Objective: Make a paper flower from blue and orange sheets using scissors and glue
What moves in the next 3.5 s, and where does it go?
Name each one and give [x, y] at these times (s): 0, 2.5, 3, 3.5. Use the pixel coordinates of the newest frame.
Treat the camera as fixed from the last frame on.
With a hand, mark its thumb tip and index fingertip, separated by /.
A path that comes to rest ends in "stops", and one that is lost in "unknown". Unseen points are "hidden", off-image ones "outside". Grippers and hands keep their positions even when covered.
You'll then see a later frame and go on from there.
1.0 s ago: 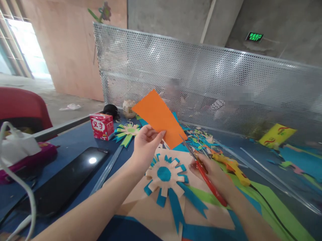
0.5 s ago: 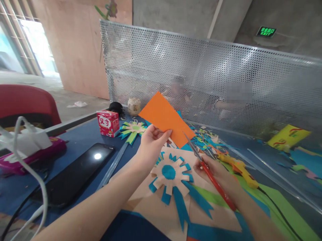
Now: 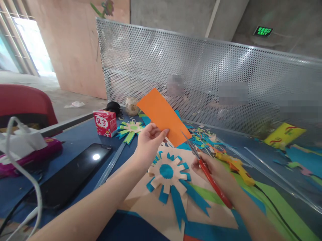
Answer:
left hand: [169, 129]/[164, 128] [175, 134]/[173, 137] stops

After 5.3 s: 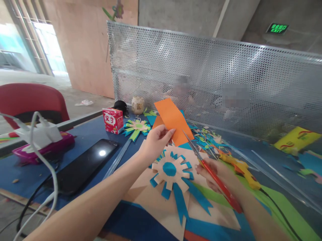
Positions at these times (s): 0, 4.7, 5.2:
orange paper piece: [174, 121] [181, 128] [182, 131]
left hand: [175, 130]/[172, 136] [181, 135]/[177, 137] [181, 137]/[179, 139]

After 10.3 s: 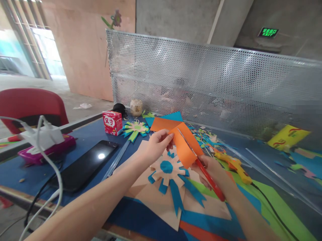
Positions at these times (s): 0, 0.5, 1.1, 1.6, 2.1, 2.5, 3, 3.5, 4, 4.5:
red-handled scissors: hidden hidden [208, 155] [204, 152] [227, 147] [215, 150] [207, 153] [204, 153] [197, 159] [197, 161]
orange paper piece: [186, 143] [186, 146] [179, 151] [183, 151] [190, 136] [194, 149] [192, 144] [184, 141] [162, 121] [162, 120]
short orange paper strip: hidden hidden [153, 158] [162, 168] stops
left hand: [175, 134]/[172, 142] [176, 137]/[174, 144] [156, 146]/[155, 146] [168, 149]/[170, 143] [172, 139]/[172, 139] [186, 152]/[183, 152] [194, 155]/[188, 160] [184, 147]/[182, 148] [170, 130]/[168, 132] [170, 131]/[169, 132]

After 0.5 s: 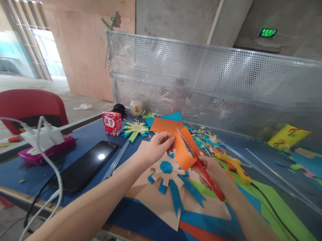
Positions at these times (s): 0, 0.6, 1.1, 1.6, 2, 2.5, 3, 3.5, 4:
red-handled scissors: hidden [207, 155] [204, 152] [226, 147] [215, 150] [207, 153] [203, 153] [197, 159] [197, 161]
orange paper piece: [185, 147] [179, 151] [183, 151] [190, 136] [194, 149] [191, 144] [183, 141] [161, 121] [162, 120]
short orange paper strip: hidden [153, 158] [162, 168] stops
left hand: [176, 138]/[173, 144] [156, 146]/[154, 146] [168, 149]/[170, 143] [172, 139]/[172, 140] [185, 152]/[182, 152] [193, 155]/[188, 160] [184, 147]/[182, 149] [169, 130]/[168, 132] [169, 131]/[169, 133]

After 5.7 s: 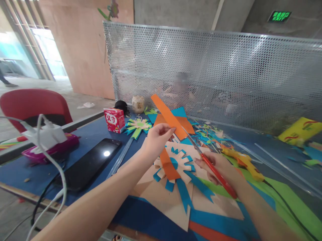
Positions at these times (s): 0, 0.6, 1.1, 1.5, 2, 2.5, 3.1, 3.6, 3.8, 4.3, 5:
orange paper piece: [169, 116] [171, 119] [175, 123] [176, 124] [176, 125] [175, 126] [176, 127] [177, 128] [180, 132] [179, 131] [182, 134]
left hand: [176, 128]/[174, 131] [178, 130]/[175, 133] [179, 132]/[176, 135] [180, 132]/[176, 136] [181, 135]/[177, 140] [178, 130]/[174, 137] [178, 131]/[175, 137] [178, 132]/[175, 137] [181, 132]/[177, 139] stops
right hand: [193, 159]/[205, 167] [191, 159]/[207, 167] [192, 158]/[205, 165] [193, 158]/[205, 166] [193, 158]/[205, 167] [191, 161]/[203, 167] [191, 159]/[200, 165] [191, 159]/[200, 166] [189, 160]/[199, 166] [189, 159]/[197, 166] [191, 159]/[201, 167]

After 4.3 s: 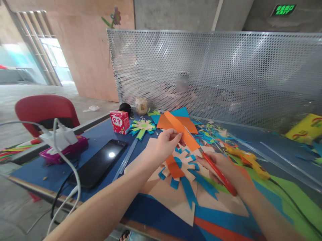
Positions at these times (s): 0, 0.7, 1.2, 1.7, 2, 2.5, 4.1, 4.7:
red-handled scissors: [205, 156] [205, 156] [205, 157] [205, 158] [204, 157] [204, 157] [207, 152] [216, 148]
orange paper piece: [182, 131] [184, 134] [184, 135] [184, 137] [183, 134] [183, 136] [186, 139] [185, 139]
right hand: [193, 158]/[201, 164] [195, 158]/[205, 165] [195, 158]/[205, 165] [193, 158]/[203, 167] [193, 158]/[202, 167] [194, 159]/[204, 167] [198, 151]/[207, 161] [203, 148]/[207, 151]

